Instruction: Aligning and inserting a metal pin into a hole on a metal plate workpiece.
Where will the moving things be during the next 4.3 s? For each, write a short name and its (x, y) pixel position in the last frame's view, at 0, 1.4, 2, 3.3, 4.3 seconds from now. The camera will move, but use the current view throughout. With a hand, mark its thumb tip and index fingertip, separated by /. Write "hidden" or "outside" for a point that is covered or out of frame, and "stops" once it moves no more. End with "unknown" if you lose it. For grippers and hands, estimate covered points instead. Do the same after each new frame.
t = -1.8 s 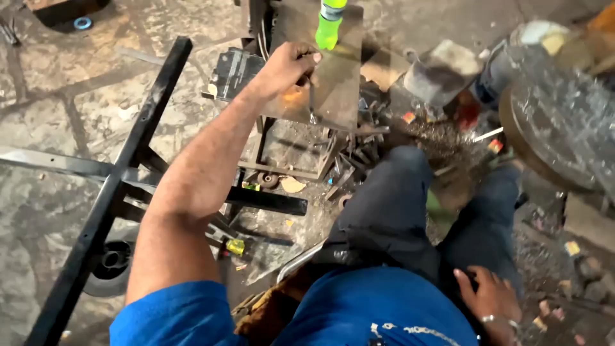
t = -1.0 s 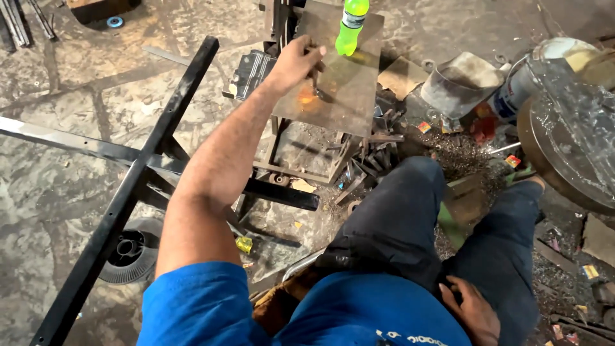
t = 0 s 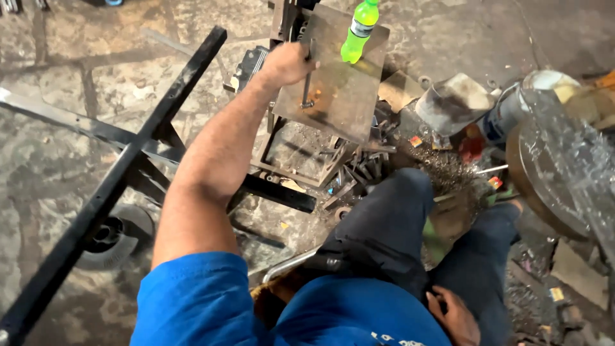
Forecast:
left hand: (319, 65)/(304, 62) (321, 73)/(306, 79) (324, 74)/(309, 77) (322, 71)/(306, 74) (322, 77)/(307, 83)

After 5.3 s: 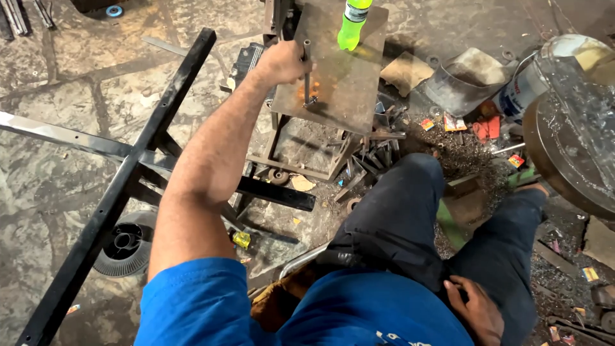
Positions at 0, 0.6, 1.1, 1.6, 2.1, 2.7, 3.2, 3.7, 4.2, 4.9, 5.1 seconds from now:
left hand: (316, 64)/(299, 67) (315, 64)/(300, 69) (312, 72)/(297, 73) (313, 70)/(296, 75) (316, 57)/(304, 61) (321, 41)/(309, 54) (310, 44)/(301, 62) (314, 51)/(310, 55) (306, 52)/(306, 44) (322, 60)/(313, 56) (318, 57)/(317, 50)
right hand: (447, 284)/(453, 277) (448, 287)/(454, 280) (449, 288)/(454, 280) (449, 285)/(455, 279) (440, 286)/(447, 280) (427, 290)/(431, 281) (426, 271)/(434, 269) (423, 282)/(430, 276) (431, 294)/(438, 286) (425, 286)/(431, 278) (413, 283)/(420, 276)

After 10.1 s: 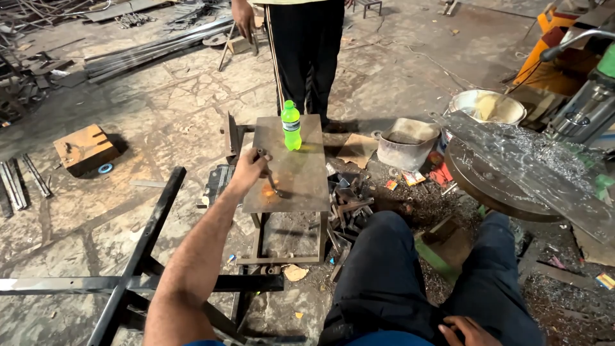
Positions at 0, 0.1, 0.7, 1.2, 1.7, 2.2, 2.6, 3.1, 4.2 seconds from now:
metal rod tool with small head: (268, 173) (268, 176) (269, 174) (266, 172) (261, 172) (263, 173) (267, 172) (262, 165) (262, 160)
left hand: (268, 156)/(267, 157) (269, 157)/(271, 156) (262, 154)/(264, 156) (263, 155)/(264, 154) (258, 156)/(253, 154) (265, 157)/(266, 157) (261, 152)/(263, 150) stops

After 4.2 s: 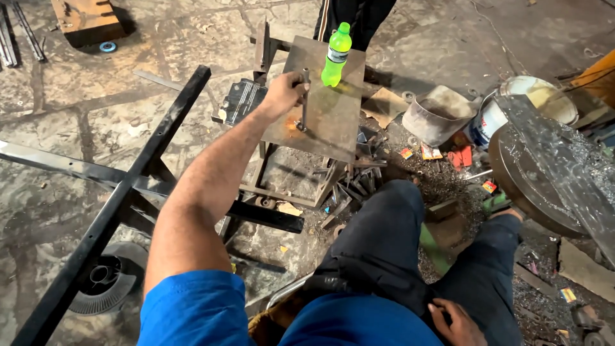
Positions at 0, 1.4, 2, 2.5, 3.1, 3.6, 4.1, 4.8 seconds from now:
metal rod tool with small head: (305, 100) (294, 97) (293, 99) (294, 101) (293, 104) (290, 103) (296, 107) (273, 62)
left hand: (308, 85)/(307, 87) (297, 81)/(298, 82) (298, 83)/(296, 76) (301, 82)/(291, 86) (303, 88)/(302, 89) (298, 82)/(298, 84) (306, 88)/(296, 95) (283, 52)/(286, 55)

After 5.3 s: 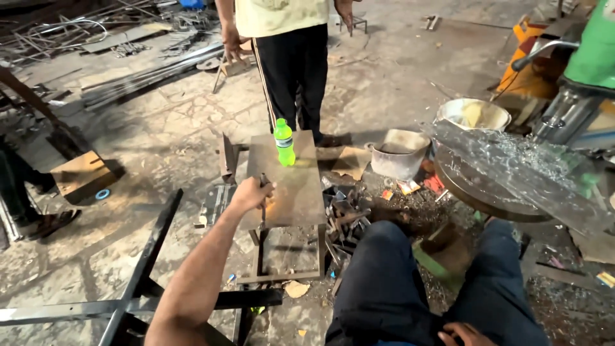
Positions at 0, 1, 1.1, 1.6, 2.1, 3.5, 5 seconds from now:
metal rod tool with small head: (263, 202) (258, 189) stops
left hand: (275, 181)/(268, 192) (247, 164)/(256, 172) (251, 165)/(258, 172) (257, 173)/(253, 180) (248, 168)/(244, 168) (255, 172)/(256, 176) (251, 170)/(251, 173)

